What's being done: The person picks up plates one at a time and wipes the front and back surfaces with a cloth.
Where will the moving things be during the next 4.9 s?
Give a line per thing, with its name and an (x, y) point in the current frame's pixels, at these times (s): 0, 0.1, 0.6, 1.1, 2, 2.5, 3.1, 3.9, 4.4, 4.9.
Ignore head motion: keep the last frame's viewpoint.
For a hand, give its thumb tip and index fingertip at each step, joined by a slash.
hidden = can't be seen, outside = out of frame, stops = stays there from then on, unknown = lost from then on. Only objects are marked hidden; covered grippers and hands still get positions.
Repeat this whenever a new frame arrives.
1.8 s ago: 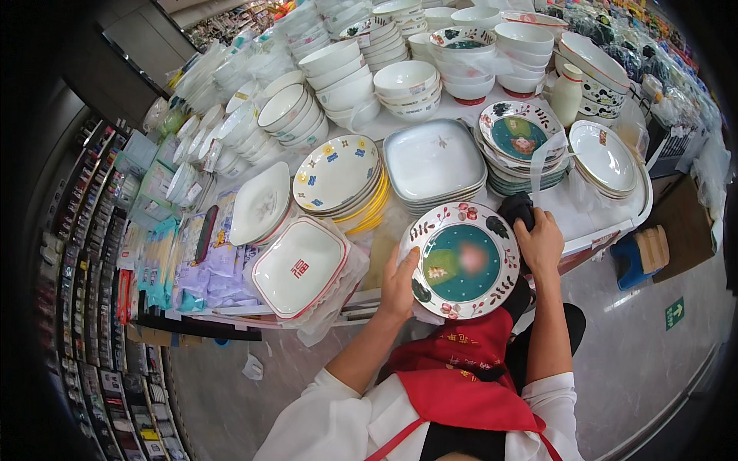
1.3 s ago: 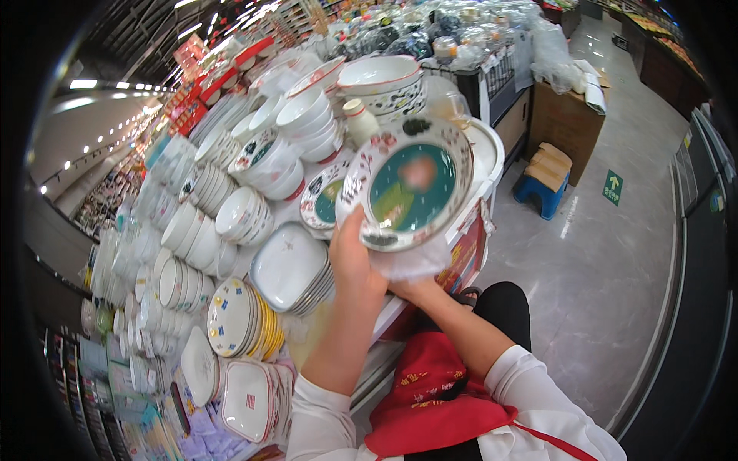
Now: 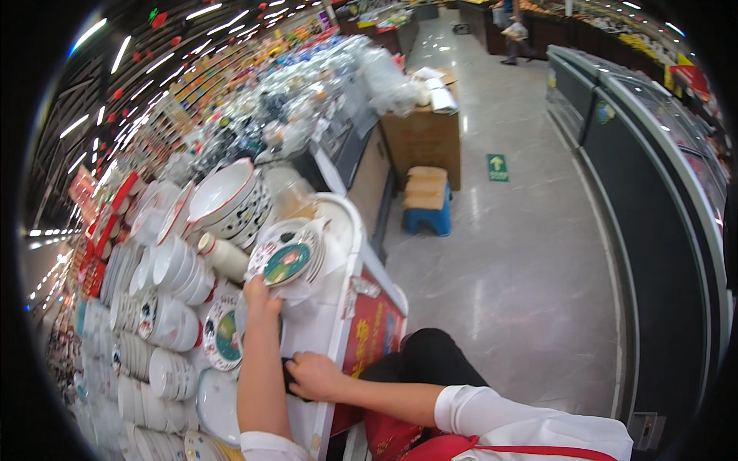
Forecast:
floral-rimmed plate with teal center: (226, 331) (226, 331) (226, 331) (226, 331) (231, 331) (208, 353) (307, 395) (314, 393) (303, 394) (327, 395)
dark gray cloth: (289, 375) (293, 372) (294, 373) (294, 375) (293, 370) (295, 370) (328, 344) (328, 344) (326, 408) (310, 404)
left hand: (264, 271)/(268, 261) (267, 268)/(270, 261) (273, 280)/(270, 270) (238, 362)/(231, 358) (235, 354)/(235, 353) (223, 382)/(219, 378) (335, 433)/(315, 434) (323, 430)/(308, 396) (316, 429)/(295, 397) (330, 433)/(319, 398)
right hand: (296, 383)/(298, 370) (297, 379)/(300, 366) (299, 378)/(303, 368) (301, 372)/(303, 358) (300, 372)/(304, 359) (302, 367)/(307, 357) (340, 362)/(328, 356) (341, 356)/(339, 345) (345, 420)/(335, 407) (320, 413)/(308, 397)

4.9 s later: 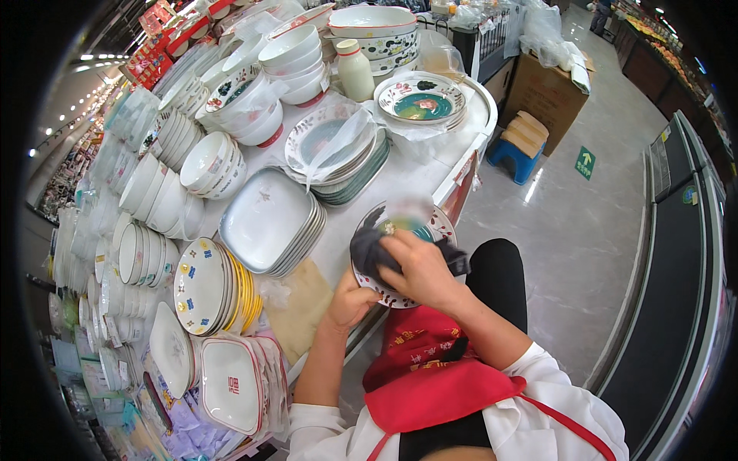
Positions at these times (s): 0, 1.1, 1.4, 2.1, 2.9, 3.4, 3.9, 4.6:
floral-rimmed plate with teal center: (404, 249) (390, 99) (405, 102) (223, 240) (233, 254) (252, 206) (383, 84) (416, 94)
dark gray cloth: (386, 250) (415, 221) (423, 219) (367, 229) stops
thin white foam sheet: (331, 143) (331, 143) (331, 143) (331, 143) (324, 144) (386, 85) (444, 91) (446, 116)
left hand: (376, 296)/(383, 252) (362, 118)/(375, 105) (391, 118)/(396, 111) (236, 298)/(226, 262) (245, 306)/(235, 274) (251, 255)/(248, 225) (355, 101)/(369, 96) (407, 96)/(406, 96)
right hand: (386, 267)/(384, 242) (364, 234)/(368, 223) (365, 228)/(372, 217) (341, 190)/(338, 185) (369, 139)/(359, 134) (438, 93)/(434, 91) (455, 107)/(452, 104) (462, 125)/(460, 118)

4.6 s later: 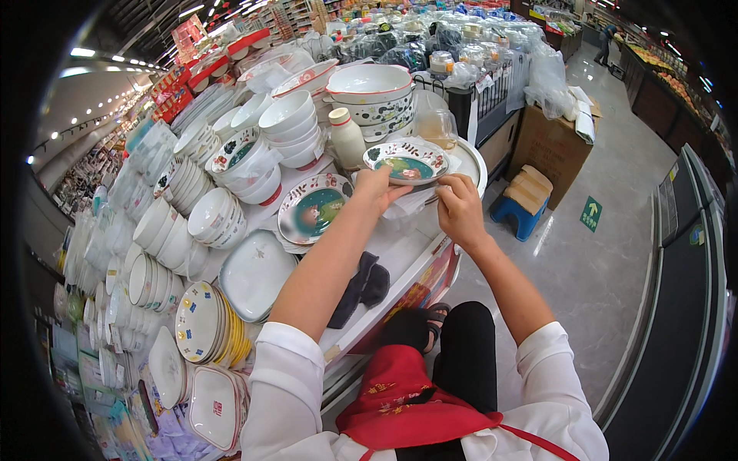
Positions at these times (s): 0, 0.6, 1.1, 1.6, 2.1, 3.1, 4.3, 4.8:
floral-rimmed plate with teal center: (316, 210) (316, 210) (316, 210) (316, 210) (313, 211) (315, 251) (244, 253) (250, 250)
thin white foam sheet: hidden hidden hidden hidden hidden hidden (435, 135) (416, 157)
left hand: (395, 167)/(395, 165) (389, 193)/(388, 190) (329, 282)/(328, 281) (345, 279)/(341, 287) (341, 273)/(338, 281) (309, 294)/(311, 262) (266, 288)/(247, 274) (272, 289)/(255, 272)
right hand: (443, 199)/(441, 192) (443, 251)/(441, 245) (349, 290)/(345, 282) (333, 239)/(335, 234) (332, 235)/(331, 235) (350, 301)/(356, 302) (466, 97)/(458, 97) (391, 175)/(398, 175)

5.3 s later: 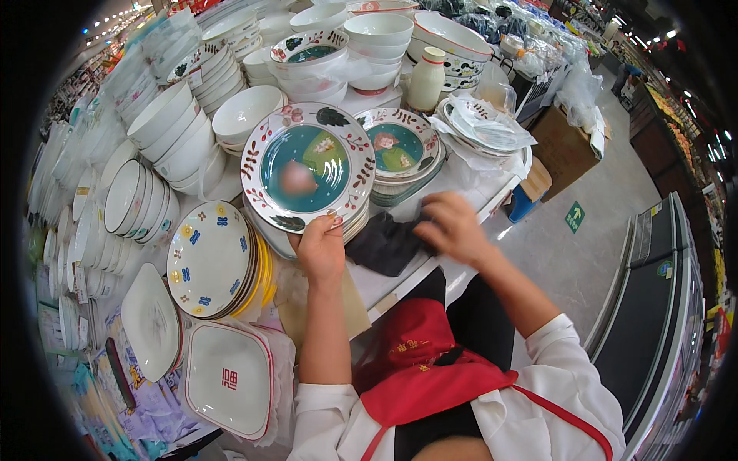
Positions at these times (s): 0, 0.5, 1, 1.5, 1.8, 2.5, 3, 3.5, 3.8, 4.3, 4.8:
floral-rimmed plate with teal center: (307, 167) (345, 168) (410, 203) (401, 183) (430, 205) (390, 178) (403, 187) (489, 116) (485, 121) (481, 125) (478, 126)
dark gray cloth: (390, 242) (429, 212) (398, 178) (405, 220) (391, 224) (475, 204) (401, 245) stops
left hand: (326, 216)/(306, 189) (357, 223)/(343, 191) (394, 250)/(401, 212) (401, 239)/(396, 189) (418, 255)/(418, 194) (380, 232)/(375, 198) (379, 244)/(379, 203) (394, 236)/(405, 198) (402, 238)/(410, 202) (416, 243)/(425, 209) (428, 254)/(433, 228)
right hand: (423, 228)/(427, 208) (430, 224)/(439, 211) (409, 187)/(412, 164) (434, 213)/(442, 196) (428, 208)/(429, 184) (481, 208)/(480, 192) (456, 204)/(444, 205) (523, 143)/(518, 147) (509, 135)/(507, 140) (505, 137)/(508, 146) (426, 176)/(430, 158)

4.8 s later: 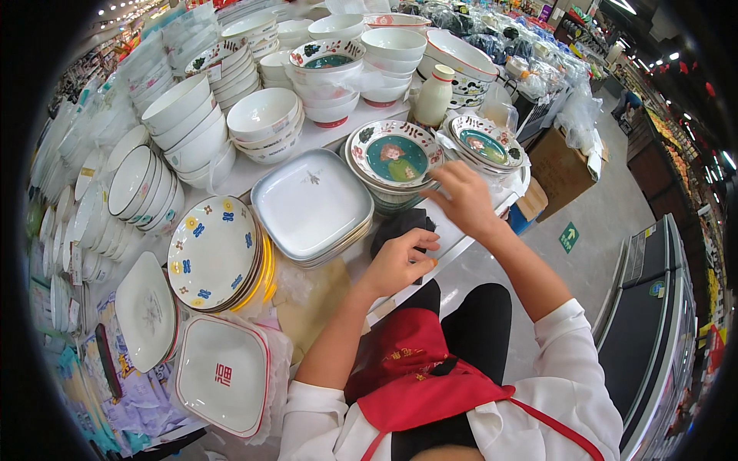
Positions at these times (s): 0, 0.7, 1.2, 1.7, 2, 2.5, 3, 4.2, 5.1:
floral-rimmed plate with teal center: (395, 156) (395, 156) (393, 155) (392, 152) (395, 158) (400, 174) (392, 175) (454, 227) (451, 235)
dark gray cloth: (401, 234) (401, 234) (401, 234) (401, 234) (401, 234) (401, 234) (401, 234) (500, 265) (507, 246)
left hand: (429, 263)/(436, 239) (428, 249)/(432, 232) (416, 231)/(420, 221) (408, 219)/(413, 212) (383, 203)/(401, 197) (373, 199)/(398, 191) (370, 213)/(363, 191) (421, 253)/(425, 229) (416, 238)/(416, 219)
right hand: (432, 189)/(437, 172) (408, 190)/(409, 179) (408, 202)/(408, 194) (417, 187)/(416, 179) (418, 195)/(415, 183) (415, 225)/(414, 214) (423, 260)/(426, 258) (507, 231)/(484, 213) (477, 273)/(496, 245)

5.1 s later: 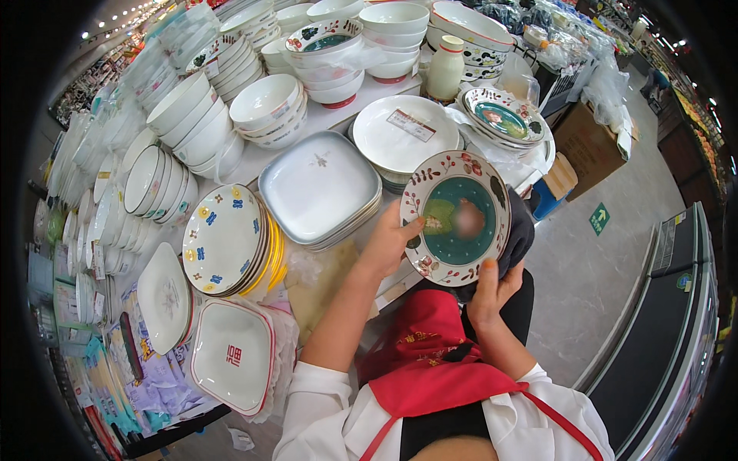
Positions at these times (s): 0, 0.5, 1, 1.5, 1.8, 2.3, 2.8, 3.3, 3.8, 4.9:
floral-rimmed plate with teal center: (455, 218) (441, 265) (431, 228) (432, 221) (465, 210) (448, 204) (460, 216) (457, 205) (453, 203) (353, 158)
dark gray cloth: (518, 230) (436, 201) (445, 304) (466, 257) (500, 273) (525, 228) (472, 190) (462, 226) (458, 226) (420, 233)
left hand: (425, 219)/(426, 199) (438, 238)/(444, 228) (414, 204)/(420, 202) (396, 198)/(402, 198) (420, 233)/(431, 203) (429, 245)/(435, 202) (440, 254)/(445, 207) (436, 251)/(442, 209) (428, 253)/(435, 210) (353, 220)/(339, 173)
right hand: (486, 258)/(510, 227) (476, 217)/(453, 217) (468, 253)/(455, 236) (444, 284)/(480, 237) (515, 234)/(506, 211) (547, 227)/(535, 210) (460, 194)/(464, 188) (459, 225)/(459, 220) (434, 249)/(432, 243) (408, 224)/(407, 212)

